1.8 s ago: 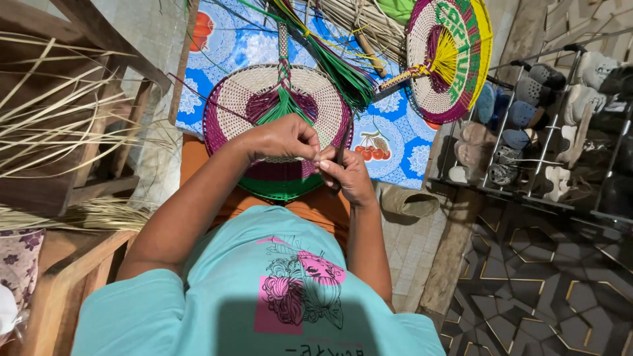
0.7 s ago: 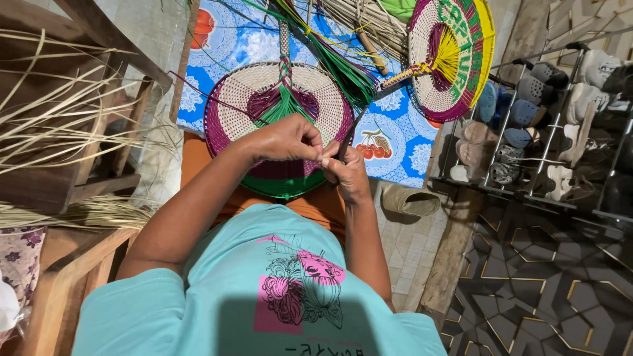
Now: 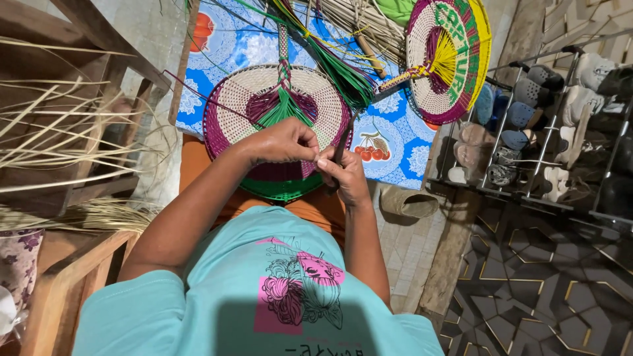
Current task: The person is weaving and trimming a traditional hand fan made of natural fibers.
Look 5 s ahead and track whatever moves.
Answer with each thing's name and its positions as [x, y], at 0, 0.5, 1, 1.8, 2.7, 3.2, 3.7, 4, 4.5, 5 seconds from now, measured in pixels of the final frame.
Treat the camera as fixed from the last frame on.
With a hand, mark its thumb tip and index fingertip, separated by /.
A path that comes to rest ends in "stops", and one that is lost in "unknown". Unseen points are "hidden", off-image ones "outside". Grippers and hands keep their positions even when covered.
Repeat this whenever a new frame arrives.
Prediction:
left hand: [316, 157]/[314, 161] [310, 159]/[309, 158] [314, 165]/[310, 163] stops
right hand: [319, 160]/[321, 162] [319, 158]/[319, 158] [315, 164]/[315, 164] [314, 164]/[313, 164] [311, 171]/[312, 167] stops

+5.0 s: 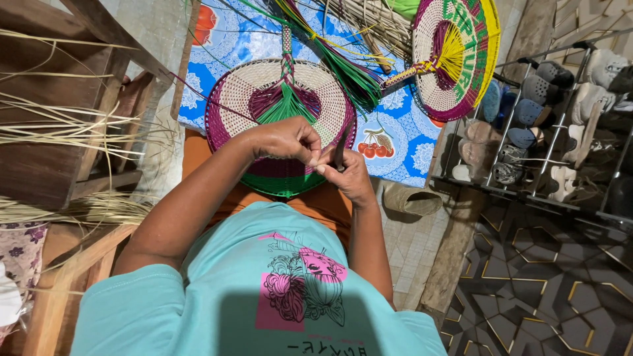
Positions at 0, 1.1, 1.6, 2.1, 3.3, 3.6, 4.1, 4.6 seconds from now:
dark curved knife: [339, 151] [345, 145] [356, 141] [347, 141] [346, 144] [346, 141] [345, 135] [349, 137]
thin purple fiber strip: [247, 120] [247, 113] [260, 122] [251, 128] [248, 120] [248, 108] [248, 120] [246, 115]
left hand: [318, 166]/[316, 164] [321, 160]/[318, 157] [326, 143]/[333, 140] [318, 145]/[319, 145] [301, 108]/[305, 112] [314, 127]/[310, 127] [314, 135]/[313, 135] [303, 115]/[303, 116]
right hand: [313, 167]/[314, 164] [319, 159]/[321, 161] [328, 142]/[329, 141] [319, 143]/[321, 142] [314, 157]/[318, 160] [322, 153]/[319, 157] [315, 139]/[316, 140] [314, 154]/[320, 159]

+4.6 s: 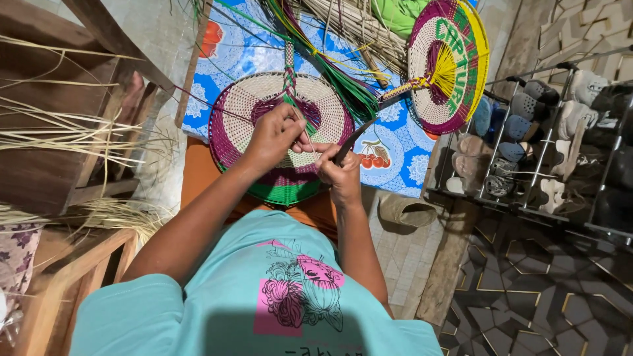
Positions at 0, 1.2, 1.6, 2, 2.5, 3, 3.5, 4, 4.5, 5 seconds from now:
dark curved knife: [348, 144] [345, 146] [365, 148] [430, 85] [362, 152] [399, 157] [393, 189] [388, 181] [349, 161] [340, 174]
thin purple fiber strip: [250, 122] [253, 113] [270, 103] [310, 126] [275, 146] [322, 166] [309, 161] [299, 147] [315, 163] [307, 182]
left hand: [305, 123]/[305, 124] [312, 138]/[309, 137] [265, 79]/[261, 83] [314, 127]/[316, 122] [327, 152]/[330, 148] [323, 173]/[325, 173] [298, 162]/[298, 163] [295, 148]/[295, 145] [323, 159]/[321, 156] [319, 181]/[322, 175]
right hand: [314, 160]/[320, 165] [314, 162]/[320, 166] [339, 160]/[342, 164] [397, 83]/[404, 76] [333, 144]/[332, 148] [380, 145]/[378, 143] [402, 161]/[397, 165] [375, 163]/[375, 169] [323, 173]/[324, 171] [316, 184]/[317, 184]

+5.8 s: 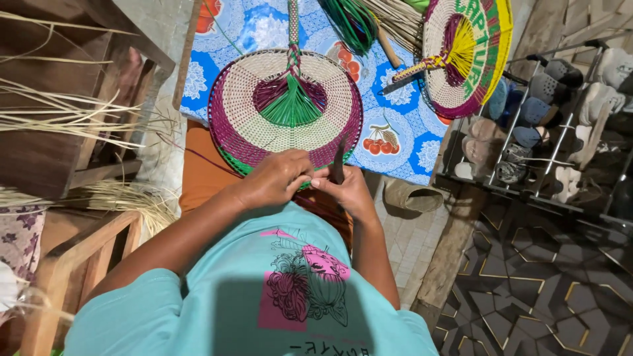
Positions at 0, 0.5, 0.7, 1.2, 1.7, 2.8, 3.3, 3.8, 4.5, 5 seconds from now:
dark curved knife: [337, 166] [304, 183] [329, 157] [331, 139] [336, 135] [339, 131] [346, 133] [355, 137] [364, 128] [368, 131]
thin purple fiber strip: [303, 180] [277, 177] [268, 150] [273, 140] [242, 177] [242, 177] [242, 177] [243, 178] stops
left hand: [309, 179]/[305, 178] [285, 173]/[287, 174] [270, 148]/[264, 145] [272, 133]/[268, 127] [312, 132]/[313, 121] [312, 137]/[320, 133] [312, 135]/[316, 136] [318, 135]/[322, 136] [333, 146]/[333, 146] [337, 151]/[340, 150]
right hand: [306, 183]/[311, 174] [293, 182]/[290, 176] [303, 162]/[306, 160] [304, 144]/[308, 146] [308, 134]/[311, 135] [312, 137]/[317, 139] [317, 134]/[318, 136] [326, 134]/[330, 129] [342, 132]/[337, 136] [353, 125]/[343, 128]

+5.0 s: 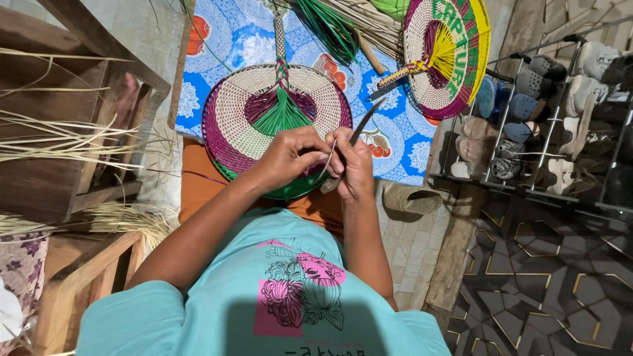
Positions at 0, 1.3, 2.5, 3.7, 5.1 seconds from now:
dark curved knife: [356, 135] [367, 141] [369, 164] [364, 135] [348, 136]
thin purple fiber strip: [242, 186] [263, 176] [311, 149] [310, 135] [331, 148]
left hand: [327, 156]/[330, 155] [328, 146]/[334, 141] [309, 151]/[309, 156] [293, 108]/[294, 107] [331, 148]/[329, 149]
right hand: [341, 131]/[332, 134] [334, 137]/[335, 136] [354, 145]/[347, 141] [346, 142]/[348, 140] [333, 147]/[339, 155]

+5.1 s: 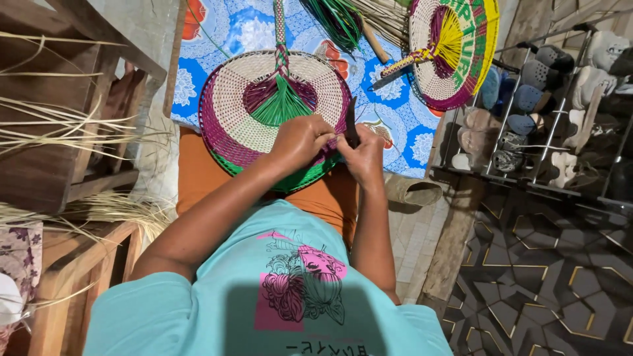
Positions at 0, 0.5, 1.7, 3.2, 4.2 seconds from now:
dark curved knife: [351, 127] [384, 133] [378, 132] [354, 152] [327, 144]
thin purple fiber strip: [333, 138] [295, 126] [295, 132] [318, 152] [299, 157]
left hand: [333, 138]/[331, 140] [280, 121]/[280, 124] [288, 132]/[286, 132] [308, 152]/[309, 153] [294, 158]/[290, 161]
right hand: [336, 138]/[342, 146] [371, 141]/[373, 150] [360, 141]/[362, 148] [326, 160]/[341, 164] [307, 154]/[317, 154]

